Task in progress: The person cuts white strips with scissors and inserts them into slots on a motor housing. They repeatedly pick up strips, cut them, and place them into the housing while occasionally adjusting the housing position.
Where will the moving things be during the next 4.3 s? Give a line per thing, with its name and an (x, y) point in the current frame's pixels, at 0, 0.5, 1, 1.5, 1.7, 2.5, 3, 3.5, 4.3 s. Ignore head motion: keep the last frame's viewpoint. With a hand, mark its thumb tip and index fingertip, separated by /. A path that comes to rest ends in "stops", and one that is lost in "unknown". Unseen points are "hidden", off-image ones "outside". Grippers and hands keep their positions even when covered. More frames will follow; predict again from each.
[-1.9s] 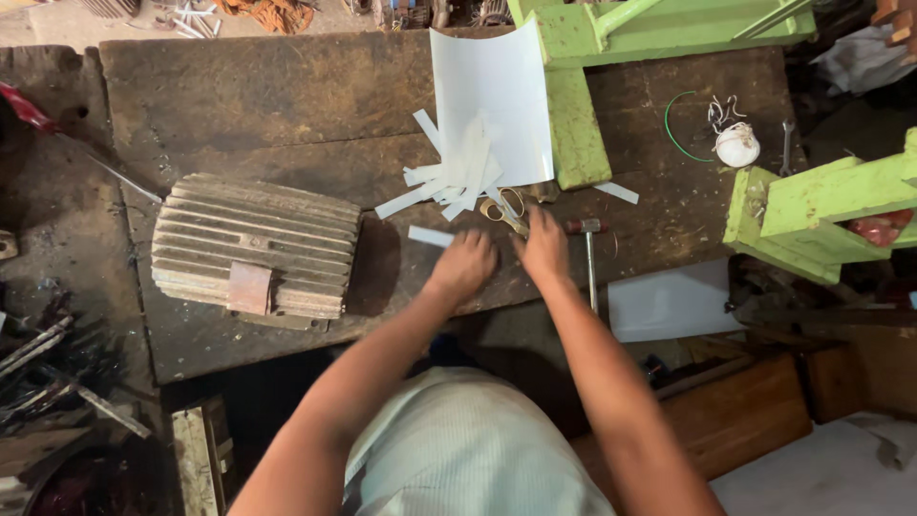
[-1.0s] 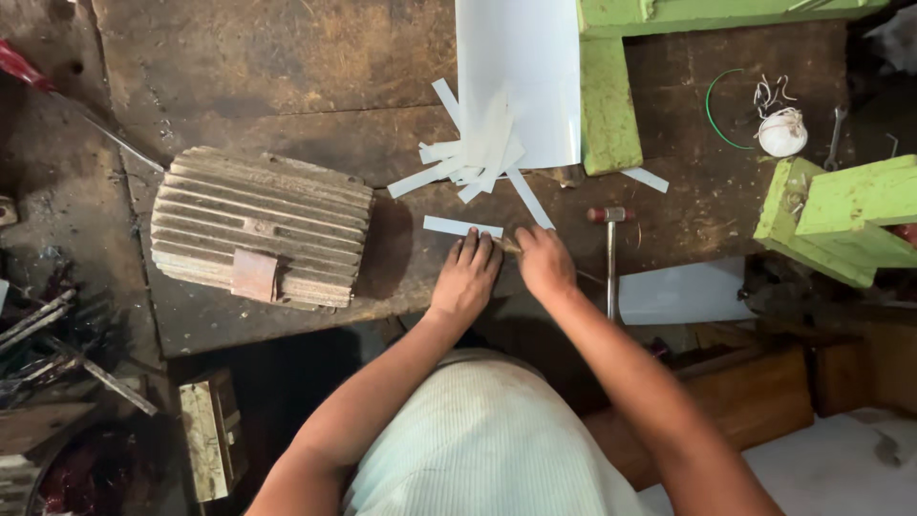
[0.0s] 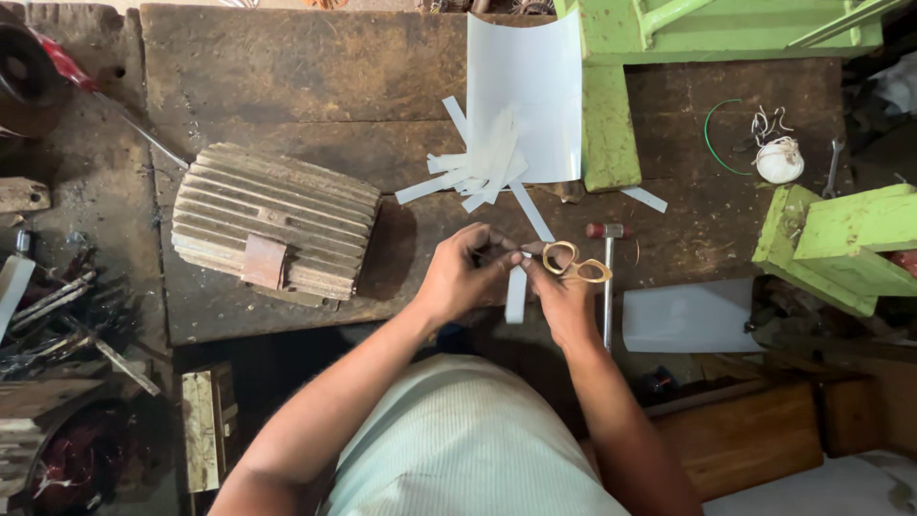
ribbed metal motor housing: (275, 224) (275, 224) (275, 224) (275, 224) (275, 224) (275, 224) (291, 213) (286, 221) (309, 186)
brass-handled scissors: (556, 262) (516, 239) (508, 244) (527, 217) (517, 210) (525, 215) stops
white insulation strip: (516, 291) (454, 226) (452, 226) (445, 222) (443, 217) (393, 269) (393, 267) (393, 284) (398, 174)
left hand: (513, 259)/(504, 249) (481, 268)/(487, 244) (484, 287)/(488, 245) (495, 263)/(508, 246) (490, 250)/(500, 220) (221, 241)/(171, 231) (244, 242)/(207, 195) (243, 243)/(229, 227) (257, 107)/(234, 110)
right hand: (523, 261)/(528, 254) (506, 240)/(517, 230) (500, 244)/(504, 232) (509, 208)/(534, 196) (506, 230)/(522, 202) (371, 302)/(381, 271) (359, 278)/(373, 259) (365, 285)/(380, 274) (369, 172)/(393, 163)

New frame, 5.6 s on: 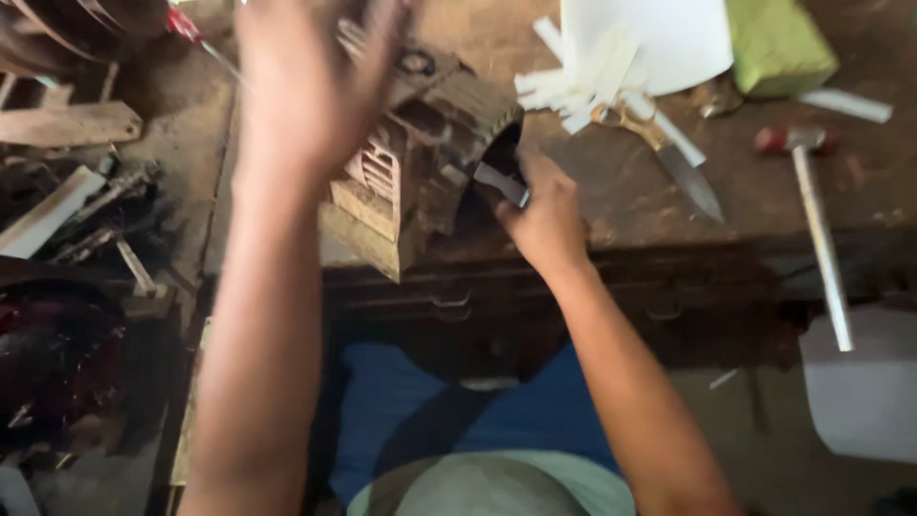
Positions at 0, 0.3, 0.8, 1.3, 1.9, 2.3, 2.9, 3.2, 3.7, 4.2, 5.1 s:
ribbed metal motor housing: (423, 151) (406, 138) (418, 140) (425, 140) (429, 142) (429, 143) (420, 142) (390, 148) stops
left hand: (400, 33)/(393, 41) (418, 35)/(406, 88) (422, 62)/(412, 80) (419, 68)/(409, 94) (415, 71)/(409, 91) (411, 73)/(404, 99) (405, 75)/(404, 86) (199, 15)/(205, 15) (345, 50)/(362, 41) (347, 54)/(364, 50) (351, 39)/(367, 42)
right hand: (496, 192)/(511, 153) (483, 172)/(490, 146) (491, 179)/(495, 148) (487, 182)/(483, 158) (484, 168)/(490, 155) (489, 187)/(491, 158) (487, 188)/(487, 163) (492, 188)/(496, 167) (488, 192)/(490, 165) (493, 186)/(489, 155) (525, 197)/(522, 170)

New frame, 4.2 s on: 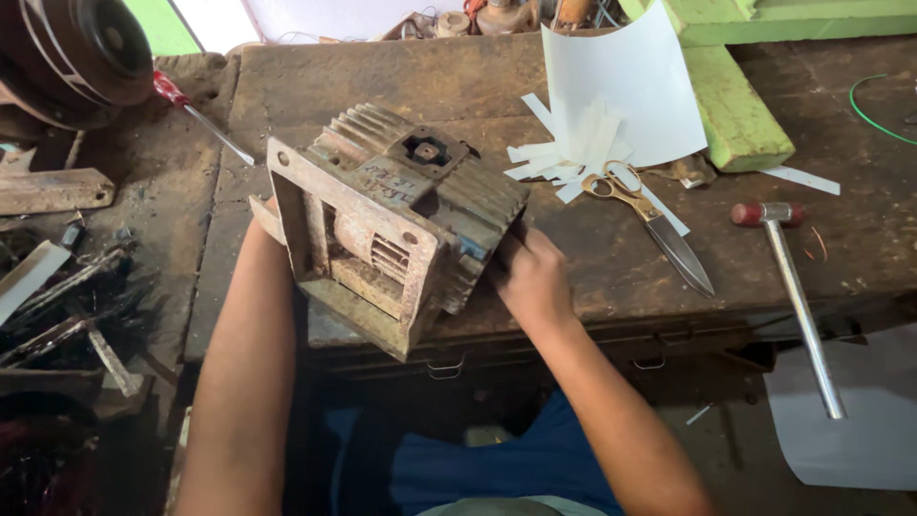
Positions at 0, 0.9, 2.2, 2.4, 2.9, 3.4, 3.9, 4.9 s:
white insulation strip: hidden hidden (581, 373) hidden hidden hidden hidden (586, 391)
left hand: (342, 126)/(357, 120) (346, 111)/(361, 112) (587, 358)/(585, 336) (570, 363)/(571, 355) (570, 369)/(570, 357) (566, 368)/(563, 353) (561, 371)/(556, 353) (578, 394)/(578, 381)
right hand: (491, 257)/(488, 228) (521, 265)/(517, 240) (619, 361)/(626, 351) (594, 384)/(594, 372) (596, 367)/(606, 375) (601, 371)/(597, 378) (587, 372)/(583, 371) (594, 400)/(594, 388)

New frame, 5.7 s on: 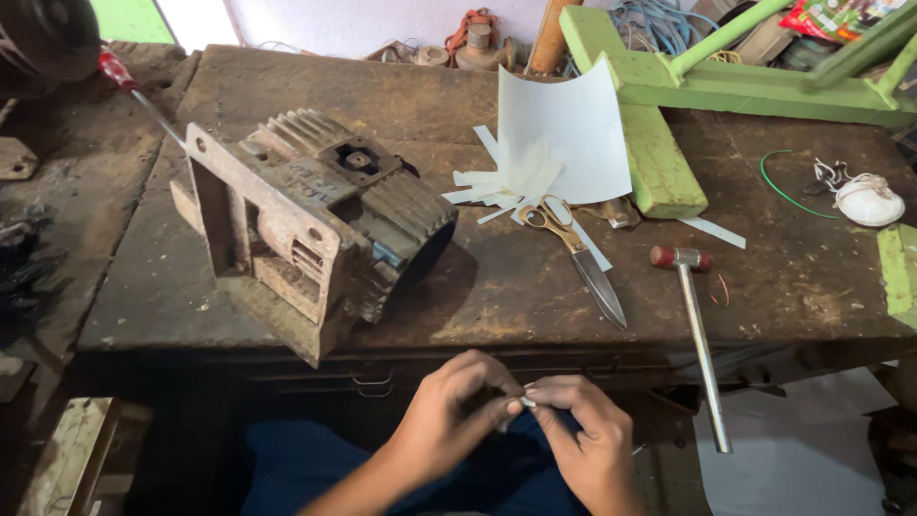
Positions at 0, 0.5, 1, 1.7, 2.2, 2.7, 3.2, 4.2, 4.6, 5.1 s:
brass-handled scissors: (576, 249) (564, 232) (556, 253) (553, 268) (574, 239) (640, 296) (619, 249) (551, 262) (566, 224) (592, 257)
white insulation strip: (524, 404) (502, 321) (485, 259) (489, 257) (479, 246) (556, 292) (531, 274) (494, 247) (473, 241) (475, 317)
left hand: (516, 410)/(507, 394) (523, 274)/(534, 253) (517, 299)/(524, 268) (520, 308)/(528, 275) (531, 277)/(549, 256) (563, 342)/(542, 314) (550, 248)/(547, 231) (521, 297)/(532, 270) (536, 272)/(550, 255) (473, 324)/(469, 300)
right hand: (532, 400)/(537, 391) (564, 274)/(576, 242) (557, 264)/(560, 245) (547, 274)/(550, 260) (560, 247)/(561, 233) (569, 287)/(571, 276) (589, 250)/(608, 241) (552, 266)/(554, 250) (555, 234)/(574, 213) (489, 330)/(497, 310)

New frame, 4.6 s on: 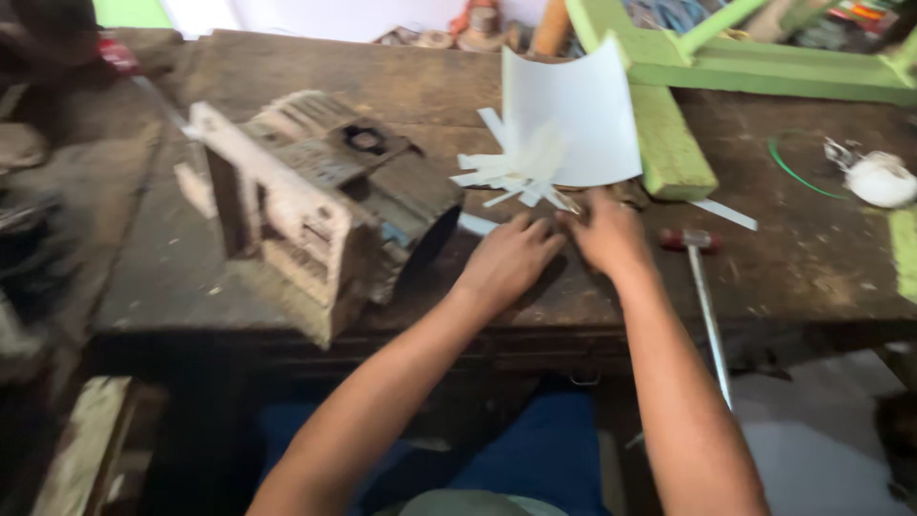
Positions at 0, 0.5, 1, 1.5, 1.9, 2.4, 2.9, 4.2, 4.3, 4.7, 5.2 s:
brass-handled scissors: (573, 208) (603, 238) stops
white insulation strip: (480, 225) (485, 299) (443, 257) hidden hidden hidden hidden hidden hidden hidden hidden
left hand: (543, 256)/(558, 238) (482, 306)/(478, 282) (421, 351)/(418, 331) (406, 370)/(406, 356) (425, 382)/(425, 364) (422, 387)/(423, 371) (423, 391)/(424, 375) (260, 106)/(261, 88) (282, 147)/(288, 103) (291, 134)/(310, 127) (284, 109)/(303, 105)
right hand: (562, 218)/(581, 197) (498, 312)/(506, 292) (431, 253)/(438, 229) (428, 241)/(435, 218) (428, 242)/(427, 215) (434, 254)/(431, 227) (436, 255)/(435, 235) (428, 264)/(425, 233) (428, 267)/(423, 234) (429, 267)/(425, 230) (430, 282)/(422, 247)

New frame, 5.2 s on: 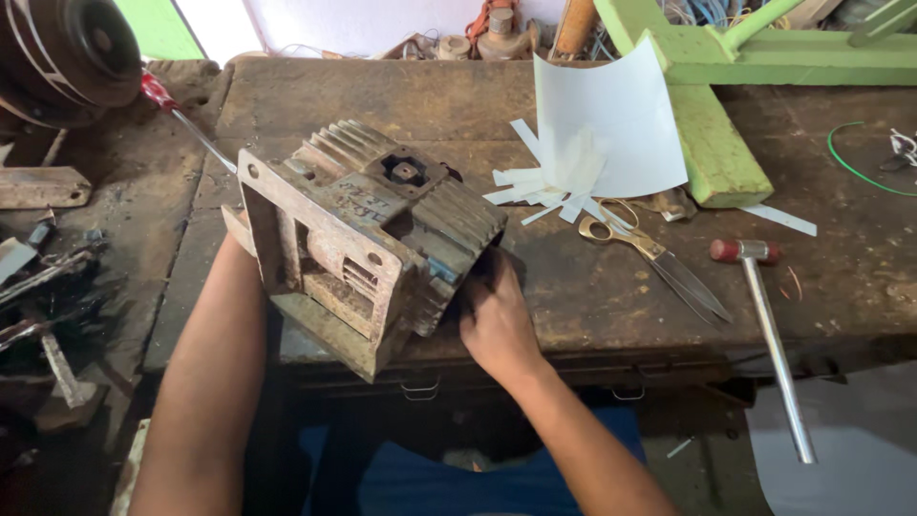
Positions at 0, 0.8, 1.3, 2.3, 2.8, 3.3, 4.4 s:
white insulation strip: hidden (556, 298) (471, 333) hidden hidden hidden hidden
white insulation strip: hidden (536, 297) (543, 425) (528, 435) (525, 402) (522, 420) (556, 435)
left hand: (316, 134)/(333, 128) (357, 366)/(334, 340) (531, 428)/(531, 412) (520, 423)/(509, 416) (509, 423)/(492, 400) (519, 422)/(518, 408) (553, 428)/(547, 419)
right hand: (470, 305)/(461, 269) (552, 357)/(561, 335) (552, 440)/(548, 422) (534, 440)/(542, 428) (556, 391)/(557, 375) (545, 425)/(544, 414) (569, 429)/(576, 421)

